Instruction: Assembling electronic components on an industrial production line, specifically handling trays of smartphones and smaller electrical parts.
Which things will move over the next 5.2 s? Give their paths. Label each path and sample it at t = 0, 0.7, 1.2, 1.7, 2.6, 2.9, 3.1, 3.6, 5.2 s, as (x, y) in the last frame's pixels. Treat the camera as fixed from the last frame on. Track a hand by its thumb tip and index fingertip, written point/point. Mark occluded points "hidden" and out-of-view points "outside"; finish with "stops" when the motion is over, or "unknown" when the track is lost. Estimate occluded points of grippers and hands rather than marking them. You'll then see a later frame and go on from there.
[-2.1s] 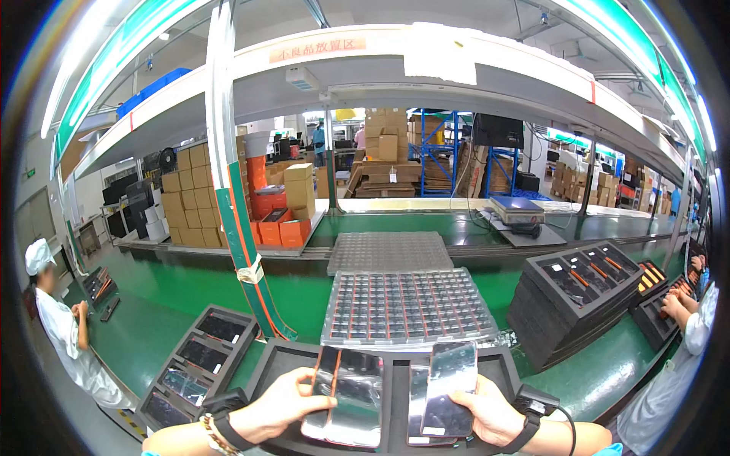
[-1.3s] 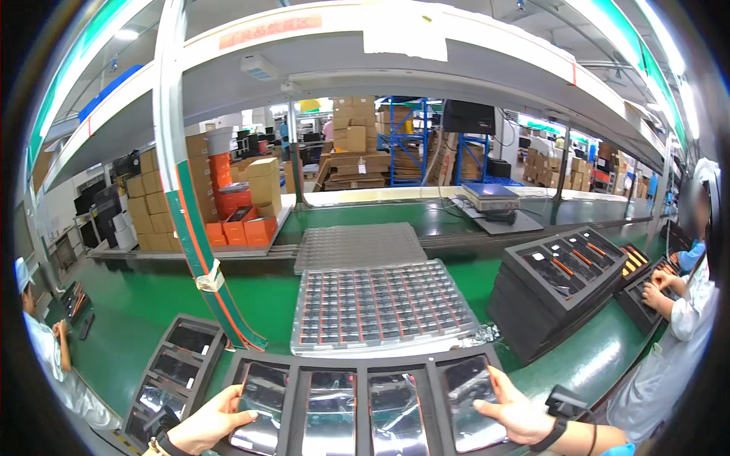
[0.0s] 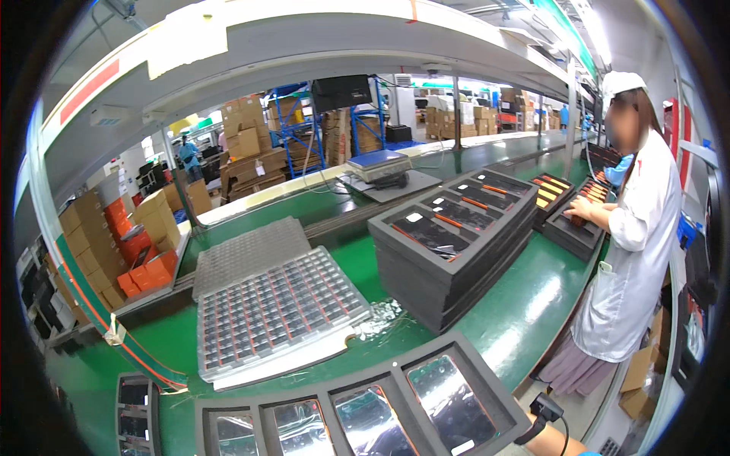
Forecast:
black foam tray: (359, 416) (487, 351) (516, 302) (526, 299) stops
black foam tray: (138, 420) (138, 420) (138, 420) (138, 420) hidden hidden hidden (286, 409) (280, 449)
orange-edged smartphone: (236, 439) (432, 402) (501, 335) stops
orange-edged smartphone: (302, 431) (483, 360) (524, 297) stops
orange-edged smartphone: (373, 422) (520, 323) (541, 269) stops
orange-edged smartphone: (451, 402) (547, 291) (553, 246) stops
left hand: (311, 443)/(307, 424) (390, 432)/(374, 412) (478, 372)/(441, 367) (258, 446)/(253, 430) unknown
right hand: (476, 385)/(462, 388) (540, 388)/(535, 376) (571, 306)/(559, 314) (553, 406)/(550, 388) (302, 417)/(298, 411) (302, 411)/(298, 406) (300, 404)/(298, 404) (289, 393)/(283, 388) (320, 367)/(314, 370)

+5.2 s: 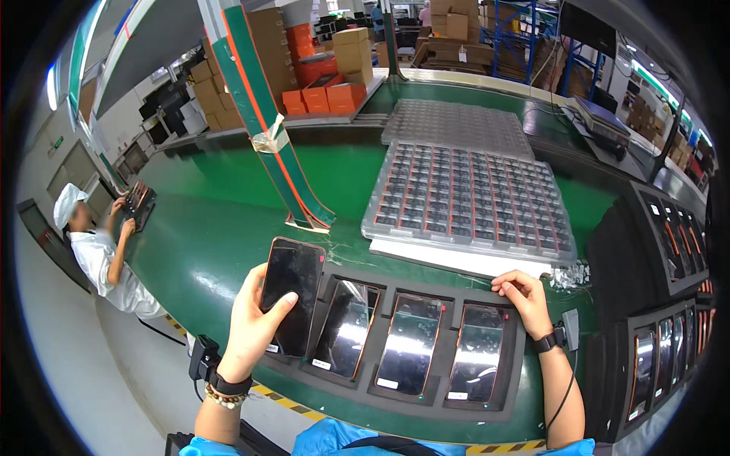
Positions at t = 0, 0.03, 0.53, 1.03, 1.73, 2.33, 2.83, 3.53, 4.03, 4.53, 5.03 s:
orange-edged smartphone: (290, 296) (293, 297) (346, 330) (353, 339) (421, 358) (497, 364) (543, 363) (481, 366) (461, 381) (423, 368) (416, 363)
orange-edged smartphone: (346, 328) (346, 328) (346, 328) (349, 352) (419, 367) (495, 372) (534, 366) (496, 362) (469, 374) (428, 359) (419, 352)
orange-edged smartphone: (409, 344) (409, 344) (409, 344) (409, 344) (409, 344) (419, 327) (478, 334) (432, 300) (439, 322) (455, 358) (469, 363)
orange-edged smartphone: (477, 352) (477, 352) (477, 352) (477, 352) (477, 352) (477, 352) (477, 352) (428, 289) (436, 314) (454, 348) (464, 352)
left hand: (296, 300)/(285, 269) (300, 301)/(289, 270) (347, 335)/(332, 305) (351, 335)/(353, 341) (410, 353)/(407, 359) (458, 340)/(455, 350) (518, 345)/(512, 354) (422, 363)/(401, 345) (425, 372)/(465, 324) (422, 377)/(457, 344) (424, 375)/(452, 344)
right hand: (504, 286)/(495, 284) (504, 287)/(495, 285) (504, 287)/(496, 286) (504, 285)/(496, 283) (504, 284)/(495, 282) (502, 282)/(493, 281) (509, 277)/(501, 274) (511, 277)/(501, 275) (513, 279)/(503, 277) (540, 271)/(535, 263) (525, 197)/(523, 190)

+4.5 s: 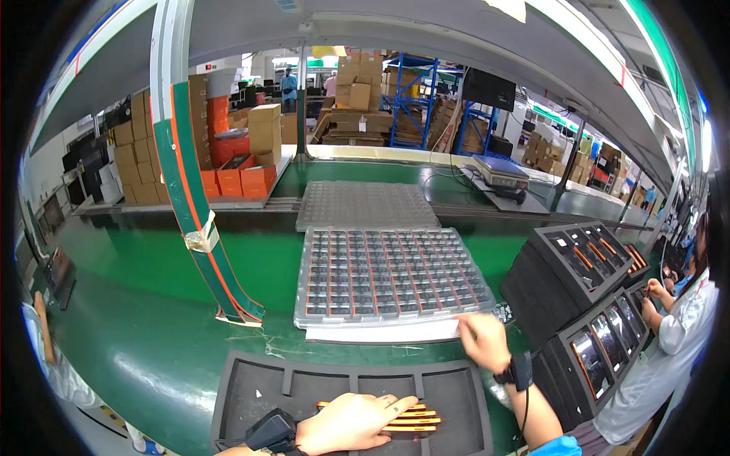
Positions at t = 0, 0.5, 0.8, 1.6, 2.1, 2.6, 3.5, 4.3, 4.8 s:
orange-edged smartphone: (399, 429) (404, 429) (408, 427) (411, 420) hidden hidden hidden (398, 433) (400, 431)
orange-edged smartphone: (408, 414) (424, 415) (428, 416) (430, 411) hidden hidden hidden (399, 432) (396, 432)
orange-edged smartphone: (405, 407) (415, 407) (419, 408) (421, 406) hidden hidden hidden (400, 422) (399, 421)
small orange-edged SIM tray: hidden hidden hidden hidden hidden (433, 243) (411, 257) (402, 414) (408, 413)
left hand: (391, 438)/(411, 402) (392, 435)/(408, 404) (391, 432)/(406, 405) (390, 432)/(406, 404) (393, 433)/(407, 406) (391, 431)/(406, 405) (394, 440)/(410, 398) (393, 424)/(402, 411) (399, 423)/(402, 411)
right hand: (464, 324)/(458, 318) (435, 263)/(432, 257) (434, 264)/(431, 261) (430, 257)/(430, 254) (430, 248)/(430, 245) (432, 245)/(432, 242) (412, 265)/(411, 262) (409, 426)/(400, 413) (413, 418)/(409, 406)

